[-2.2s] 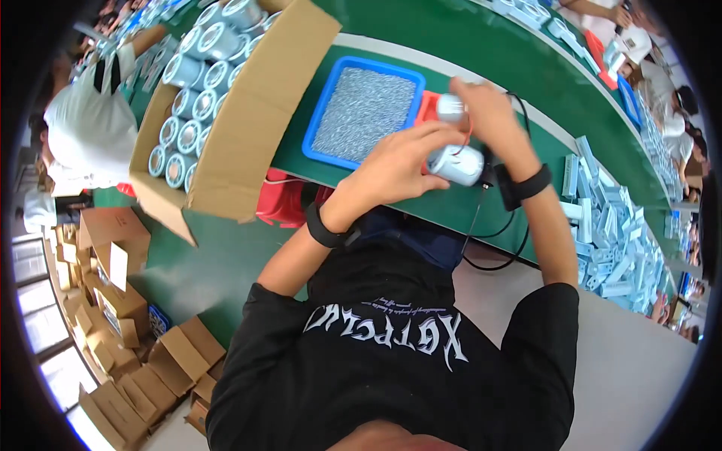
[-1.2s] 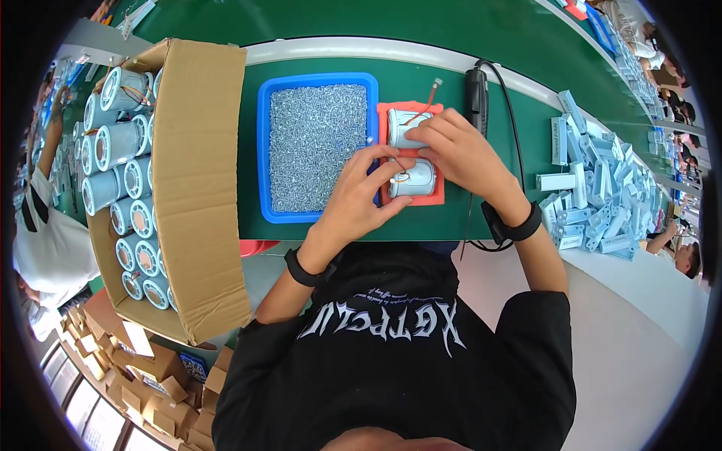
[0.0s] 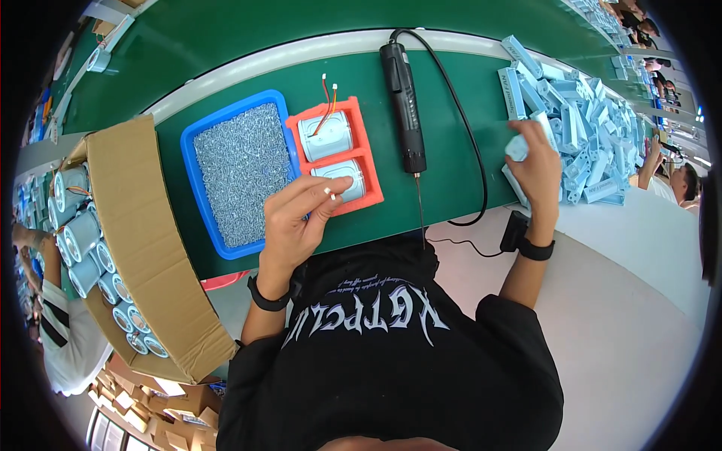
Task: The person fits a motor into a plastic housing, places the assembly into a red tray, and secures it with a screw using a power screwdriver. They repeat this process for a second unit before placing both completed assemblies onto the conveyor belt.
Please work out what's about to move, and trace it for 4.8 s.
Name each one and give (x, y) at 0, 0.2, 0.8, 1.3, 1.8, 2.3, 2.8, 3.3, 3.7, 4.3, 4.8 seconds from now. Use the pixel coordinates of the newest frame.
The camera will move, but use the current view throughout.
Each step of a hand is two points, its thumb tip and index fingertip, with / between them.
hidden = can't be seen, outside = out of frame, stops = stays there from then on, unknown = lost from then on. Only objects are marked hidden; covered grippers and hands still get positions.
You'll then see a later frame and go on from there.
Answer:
light blue plastic handle shell: (525, 143) (527, 154) (357, 214) (314, 225) (332, 199) (321, 205) (318, 207) (305, 205) (341, 195) (348, 198) (348, 198)
light blue plastic handle shell: hidden hidden hidden hidden hidden hidden hidden hidden hidden (514, 84) (454, 110)
left hand: (338, 195)/(345, 184) (340, 194)/(350, 182) (355, 199)/(359, 183) (354, 197)/(351, 173) (350, 207)/(332, 165) (352, 204)/(331, 166) (345, 201)/(335, 164) (347, 197)/(335, 164) (357, 194)/(342, 157) (327, 134)/(315, 113) (350, 125)/(351, 111)
right hand: (520, 151)/(517, 124) (519, 154)/(538, 119) (422, 257)/(432, 166) (379, 248)/(370, 188) (359, 199)/(347, 168) (365, 194)/(345, 169) (371, 191)/(352, 174) (359, 193)/(337, 175) (360, 192)/(352, 159) (504, 99)/(521, 84) (442, 116)/(433, 61)

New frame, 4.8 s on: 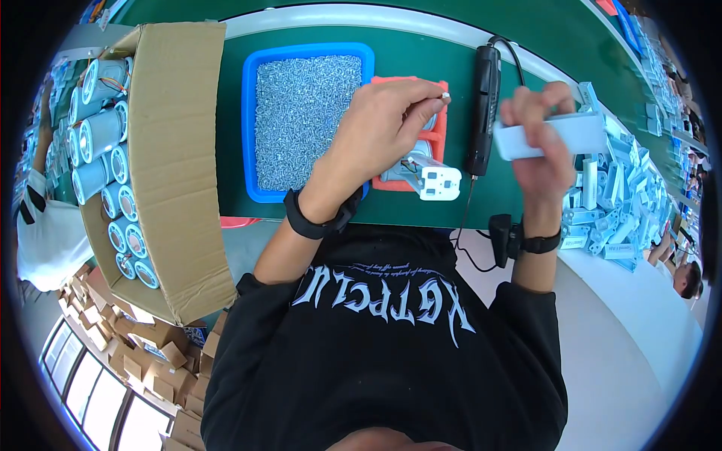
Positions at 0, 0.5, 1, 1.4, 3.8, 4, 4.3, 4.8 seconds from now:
light blue cylindrical motor housing: (426, 116) (426, 116) (407, 110) stops
light blue plastic handle shell: (551, 136) (491, 110) (448, 97) (431, 102) (430, 111) stops
black power screwdriver: (483, 110) (483, 110) (483, 110) (483, 110) (655, 258) (643, 240) (638, 239) (634, 240)
left hand: (438, 108)/(441, 95) (429, 110)/(438, 95) (407, 120)/(408, 84) (409, 133)/(409, 85) (416, 168)/(420, 164) (421, 169)/(425, 163) (418, 173)/(426, 169) (406, 171)/(415, 172)
right hand: (537, 136)/(542, 84) (460, 140)/(484, 85) (428, 122)/(439, 84) (419, 125)/(426, 91) unknown

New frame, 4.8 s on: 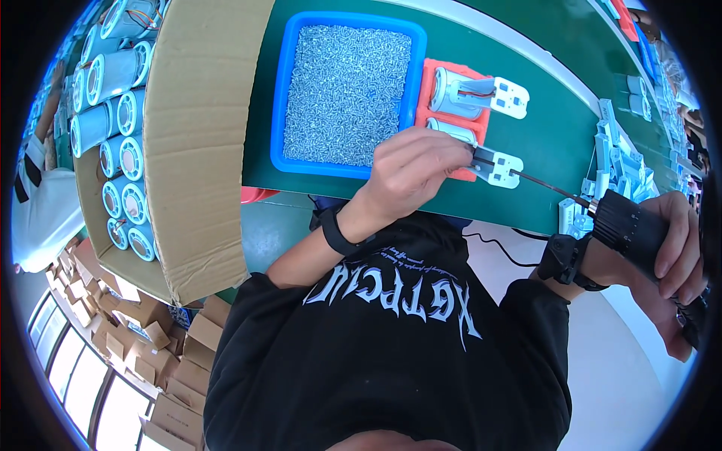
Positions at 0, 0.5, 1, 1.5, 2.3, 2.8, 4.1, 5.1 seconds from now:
black power screwdriver: (649, 242) (641, 238) (625, 256) (622, 259) (622, 254) (622, 243) (645, 244) (624, 249)
left hand: (449, 155)/(462, 156) (458, 157)/(463, 149) (381, 134)/(385, 124) (375, 116)/(380, 107) (383, 116)/(390, 106) (457, 155)/(459, 142) (456, 163)/(463, 156) (408, 135)/(403, 132)

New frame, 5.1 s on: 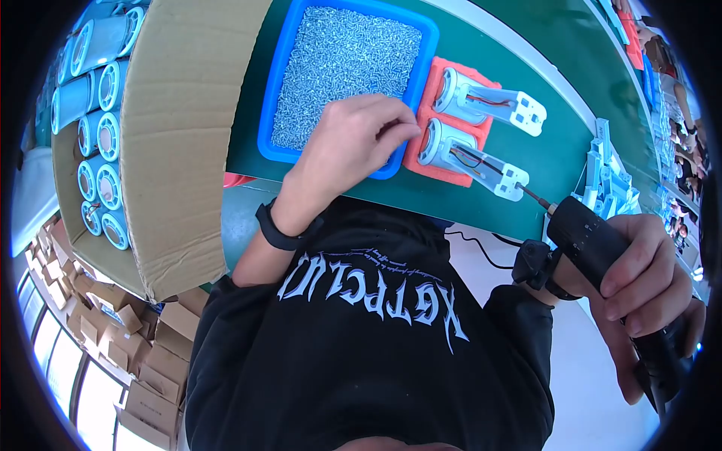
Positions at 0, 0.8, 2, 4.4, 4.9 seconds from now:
black power screwdriver: (615, 272) (616, 252) (638, 268) hidden hidden
left hand: (406, 132)/(402, 129) (441, 144)/(448, 139) (452, 154)/(463, 148) (468, 102)/(482, 92) (486, 115)/(497, 109)
right hand: (609, 398)/(660, 351) (625, 375)/(637, 313) unknown

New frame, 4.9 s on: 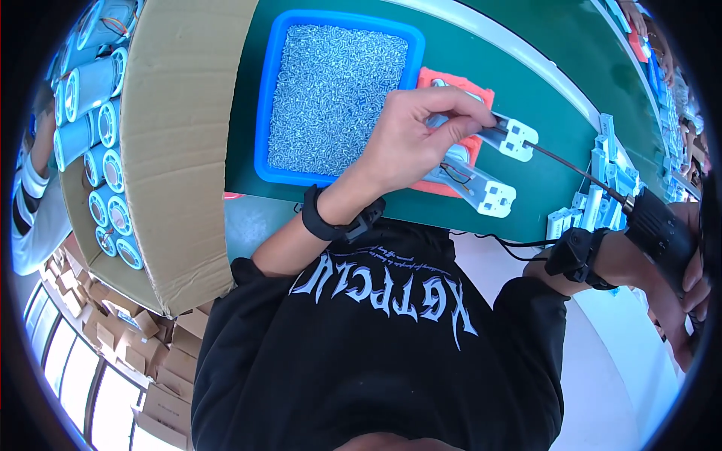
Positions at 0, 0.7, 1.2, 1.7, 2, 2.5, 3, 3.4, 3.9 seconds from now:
black power screwdriver: hidden (638, 229) (631, 211) (633, 206) (633, 190) (663, 223) (655, 222) (634, 208) (637, 190)
left hand: (477, 126)/(487, 119) (376, 133)/(384, 126) (388, 110)/(386, 106) (443, 111)/(451, 102) (453, 109)/(462, 106) (455, 117)/(466, 109) (444, 114)/(453, 100) (375, 133)/(376, 131) (384, 100)/(382, 103)

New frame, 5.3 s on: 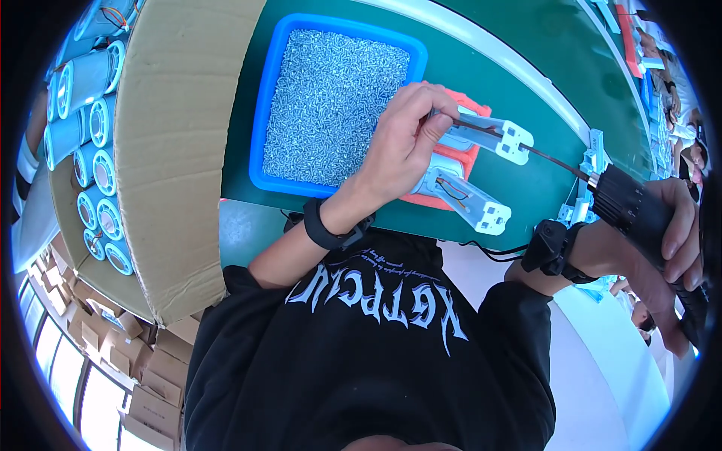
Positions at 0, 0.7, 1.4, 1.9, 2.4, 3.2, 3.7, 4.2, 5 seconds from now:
light blue cylindrical motor housing: (437, 177) (437, 177) (437, 177) (437, 177) (437, 177) (520, 65) outside outside hidden
light blue cylindrical motor housing: (456, 127) (450, 126) (451, 129) (450, 130) (451, 124) outside outside outside hidden
light blue plastic handle shell: (473, 204) (473, 204) (473, 204) (473, 204) (473, 204) outside (566, 14) (602, 7) hidden
light blue plastic handle shell: (498, 135) (498, 135) (498, 135) (498, 135) (498, 135) hidden (554, 0) outside hidden
black power screwdriver: (648, 228) (643, 247) (619, 251) (623, 236) (647, 184) (486, 107) (507, 113) (502, 117) (507, 99)
left hand: (451, 123)/(452, 117) (443, 137)/(452, 99) (443, 151)/(458, 119) (441, 149)/(455, 119) (428, 160)/(437, 116) (534, 40)/outside outside (579, 3)/outside (440, 255)/(442, 174)

